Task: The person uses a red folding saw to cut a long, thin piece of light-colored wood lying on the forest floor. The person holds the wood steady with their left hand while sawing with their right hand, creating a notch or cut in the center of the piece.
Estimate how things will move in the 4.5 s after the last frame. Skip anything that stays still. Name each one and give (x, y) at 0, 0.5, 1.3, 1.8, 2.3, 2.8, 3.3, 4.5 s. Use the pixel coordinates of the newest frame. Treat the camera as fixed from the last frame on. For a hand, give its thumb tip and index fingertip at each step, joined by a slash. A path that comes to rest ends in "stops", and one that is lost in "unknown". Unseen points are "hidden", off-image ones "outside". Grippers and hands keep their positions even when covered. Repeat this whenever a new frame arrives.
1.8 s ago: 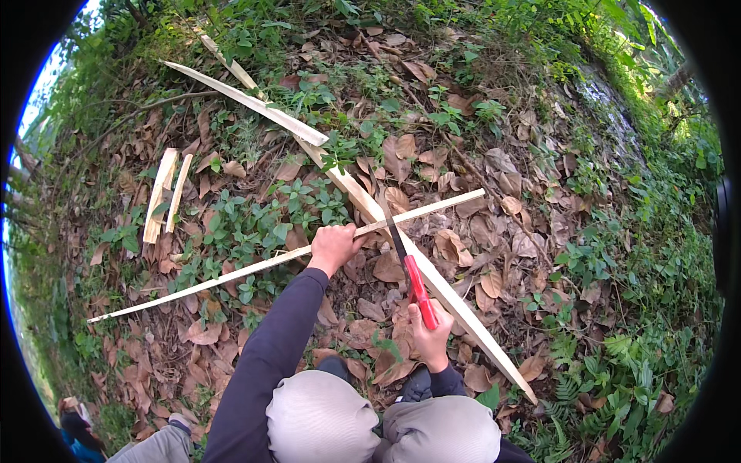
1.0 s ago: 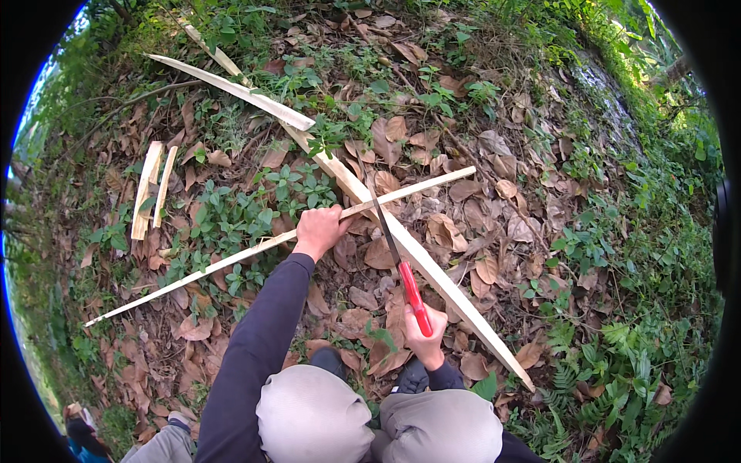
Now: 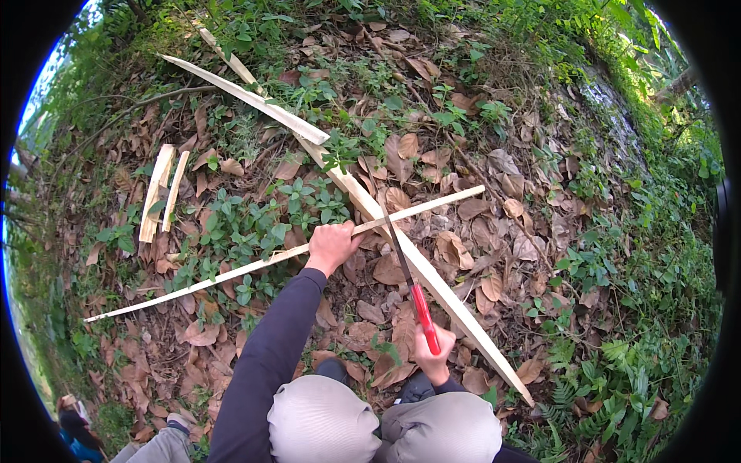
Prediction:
red-handled saw: (412, 284) (401, 251) (405, 281) (410, 272) (396, 246) (395, 251) (402, 270) (411, 248)
right hand: (419, 327)/(418, 331) (410, 299)/(411, 304) (405, 328)/(411, 336) (416, 316)/(418, 324) (404, 297)/(405, 302) (400, 296)/(404, 306) (406, 319)/(410, 328) (424, 299)/(426, 306)

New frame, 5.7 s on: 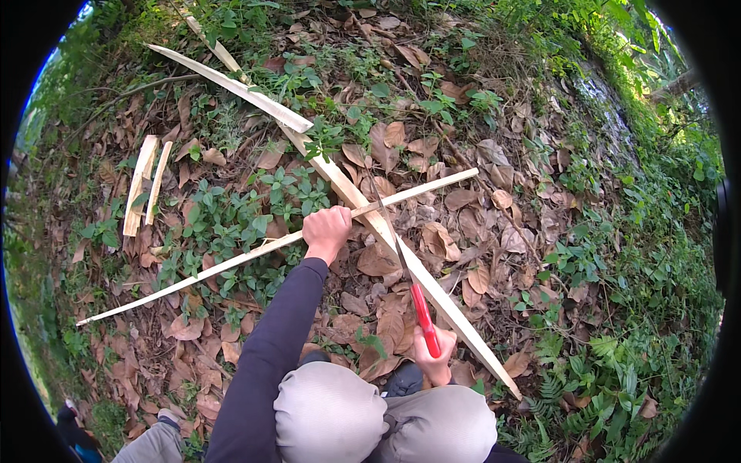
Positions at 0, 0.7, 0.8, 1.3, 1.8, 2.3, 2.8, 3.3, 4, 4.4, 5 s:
red-handled saw: (412, 281) (400, 252) (397, 256) (409, 281) (405, 260) (406, 266) (410, 279) (409, 289) (409, 255) (401, 253) (393, 235)
left hand: (340, 206)/(336, 221) (340, 206)/(335, 220) (339, 206)/(334, 222) (337, 202)/(332, 217) (347, 211)/(341, 226) (346, 209)/(341, 222) (347, 206)/(340, 220) (345, 203)/(339, 218) (354, 219)/(346, 234) (340, 208)/(335, 222) (340, 208)/(335, 223)
right hand: (418, 330)/(417, 330) (404, 298)/(409, 307) (403, 304)/(409, 314) (416, 328)/(420, 337) (410, 309)/(415, 316) (414, 312)/(415, 317) (414, 329)/(414, 333) (412, 334)/(411, 332) (412, 302)/(413, 309) (407, 298)/(408, 302) (404, 288)/(404, 292)

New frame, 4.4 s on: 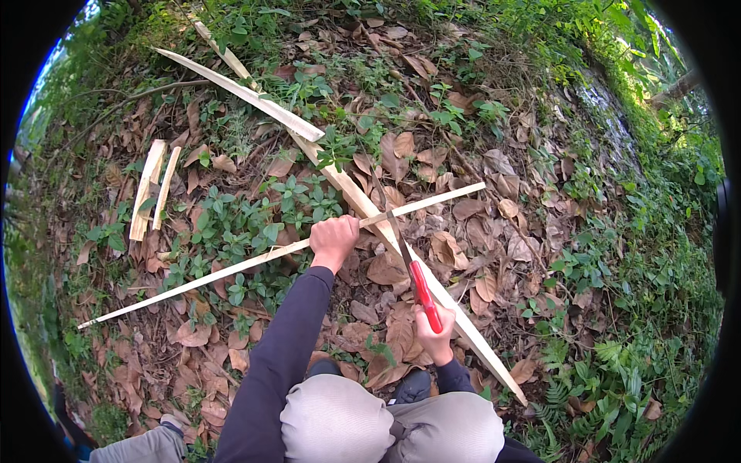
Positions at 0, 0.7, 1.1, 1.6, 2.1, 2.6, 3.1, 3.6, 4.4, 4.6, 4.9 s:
red-handled saw: (411, 262) (403, 244) (412, 281) (414, 272) (397, 231) (400, 235) (409, 256) (407, 248) (435, 303) (415, 259) (426, 255)
left hand: (350, 216)/(344, 230) (350, 216)/(345, 231) (347, 217)/(342, 232) (347, 216)/(344, 231) (346, 213)/(340, 228) (342, 203)/(338, 219) (342, 203)/(336, 219) (345, 198)/(339, 214) (350, 213)/(344, 229) (348, 212)/(342, 226) (365, 212)/(361, 228)
right hand: (417, 306)/(418, 310) (414, 296)/(414, 300) (416, 325)/(417, 325) (422, 314)/(422, 320) (405, 277)/(406, 283) (408, 281)/(409, 286) (418, 311)/(424, 317) (414, 301)/(416, 305) (437, 341)/(439, 344) (428, 308)/(431, 313) (441, 302)/(439, 301)

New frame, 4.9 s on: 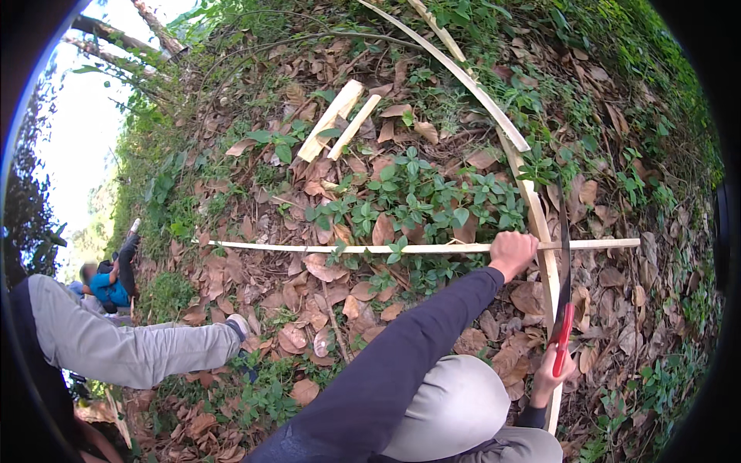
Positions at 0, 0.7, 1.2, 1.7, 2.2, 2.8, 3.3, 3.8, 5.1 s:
red-handled saw: (564, 301) (550, 322) (550, 333) (544, 367) (546, 360) (554, 376) (612, 406) (576, 406) (539, 376)
long thin wood strip: (446, 249) (438, 235) (451, 240) (448, 268) (416, 260) (429, 262) (464, 308) (428, 283) (438, 250)
left hand: (533, 237)/(522, 249) (525, 219)/(514, 232) (521, 222)/(508, 235) (529, 269)/(517, 264) (393, 251)/(377, 260) (402, 242)/(382, 254) (487, 310)/(446, 311) (486, 310)/(451, 296) (479, 245)/(479, 241)
right hand: (554, 350)/(552, 348) (533, 365)/(532, 367) (531, 374)/(531, 384) (521, 407)/(516, 421) (523, 405)/(519, 414) (532, 426)/(521, 434) (553, 461)/outside (539, 454)/(533, 456) (518, 417)/(513, 428)

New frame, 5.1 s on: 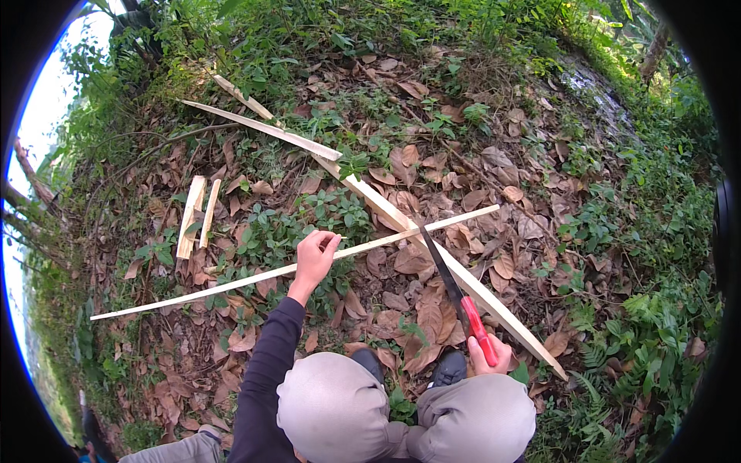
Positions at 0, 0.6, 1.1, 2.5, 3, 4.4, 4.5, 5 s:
red-handled saw: (459, 300) (462, 296) (475, 295) (497, 287) (460, 277) (434, 280) stops
long thin wood strip: (310, 263) (312, 264) (316, 267) (317, 252) (313, 241) stops
left hand: (339, 241)/(337, 239) (380, 245)/(374, 243) (379, 257)/(361, 253) (372, 246)/(357, 239) (367, 235)/(347, 230) (375, 218)/(354, 236) stops
right hand: (471, 341)/(476, 353) (480, 337)/(481, 351) (498, 331)/(497, 345) (513, 340)/(511, 347) (482, 324)/(473, 336) (439, 326)/(445, 334) (438, 324)/(440, 332) (445, 324)/(449, 335)

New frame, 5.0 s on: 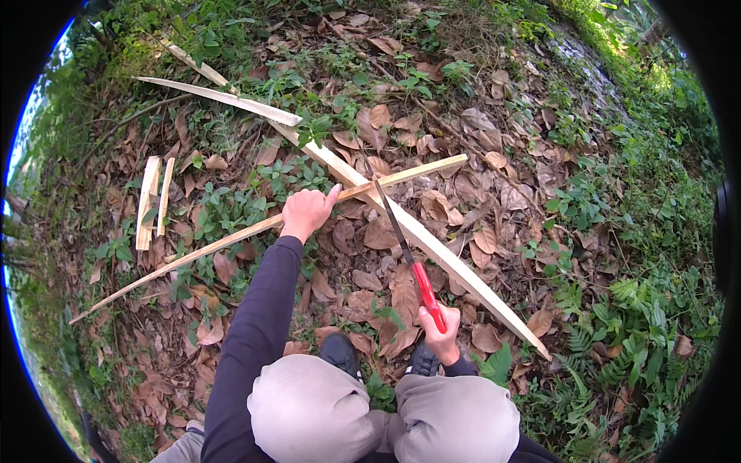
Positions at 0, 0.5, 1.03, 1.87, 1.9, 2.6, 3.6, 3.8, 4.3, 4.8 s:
red-handled saw: (412, 260) (408, 257) (403, 230) (414, 250) (416, 253) (446, 248) (460, 237) (475, 231) (502, 225) (423, 246)
long thin wood strip: (272, 221) (273, 225) (276, 222) (275, 230) (275, 230) (264, 245) (266, 244) (269, 240) (266, 212) (245, 229)
left hand: (338, 190)/(318, 208) (338, 192)/(318, 212) (339, 189)/(320, 209) (339, 196)/(321, 215) (340, 196)/(321, 216) (367, 195)/(347, 218) (375, 199)/(350, 223) (389, 190)/(362, 218) (421, 175)/(386, 200) (343, 197)/(321, 218)
right hand: (422, 310)/(427, 321) (417, 305)/(426, 316) (415, 280)/(423, 292) (426, 298)/(436, 308) (429, 299)/(437, 309) (467, 312)/(469, 325) (486, 307)/(486, 311) (483, 306)/(482, 312) (486, 305)/(485, 317) (453, 311)/(454, 322)

